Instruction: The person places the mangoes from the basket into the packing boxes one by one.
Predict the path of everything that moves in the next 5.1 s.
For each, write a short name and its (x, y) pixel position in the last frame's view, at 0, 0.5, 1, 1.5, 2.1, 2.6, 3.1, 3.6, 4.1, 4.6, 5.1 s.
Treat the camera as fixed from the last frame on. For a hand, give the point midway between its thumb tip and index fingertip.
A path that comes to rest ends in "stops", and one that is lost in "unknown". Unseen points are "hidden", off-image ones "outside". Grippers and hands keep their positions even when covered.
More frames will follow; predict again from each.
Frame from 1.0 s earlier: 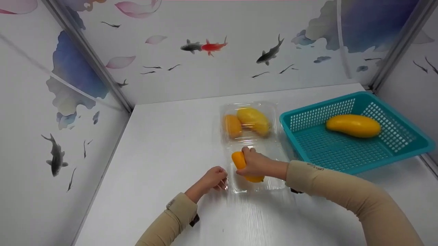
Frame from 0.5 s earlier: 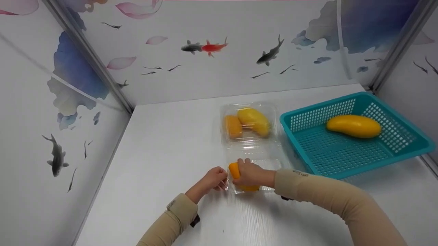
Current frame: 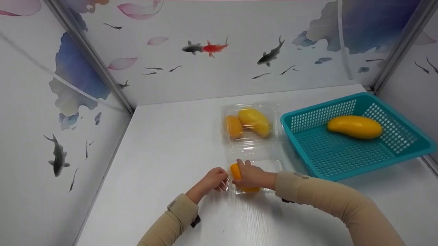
large yellow mango: (355, 127) (355, 127) (355, 127) (355, 125) (343, 133) (337, 137) (326, 127) (302, 125) (270, 150) (261, 167) (262, 170)
right hand: (239, 172) (262, 139) (329, 112) (346, 120) (340, 133) (337, 134) (317, 123) (295, 120) (263, 143) (256, 160) (256, 163)

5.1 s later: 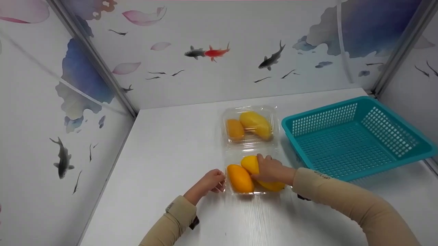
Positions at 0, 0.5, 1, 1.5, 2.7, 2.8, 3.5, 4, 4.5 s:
clear plastic clamshell box: (255, 176) (255, 176) (256, 176) (255, 174) (253, 167) (254, 167) (254, 167) (253, 164) hidden
right hand: (258, 166) (257, 151) (278, 105) (285, 103) (287, 174) (288, 176) (286, 178) (285, 174) unknown

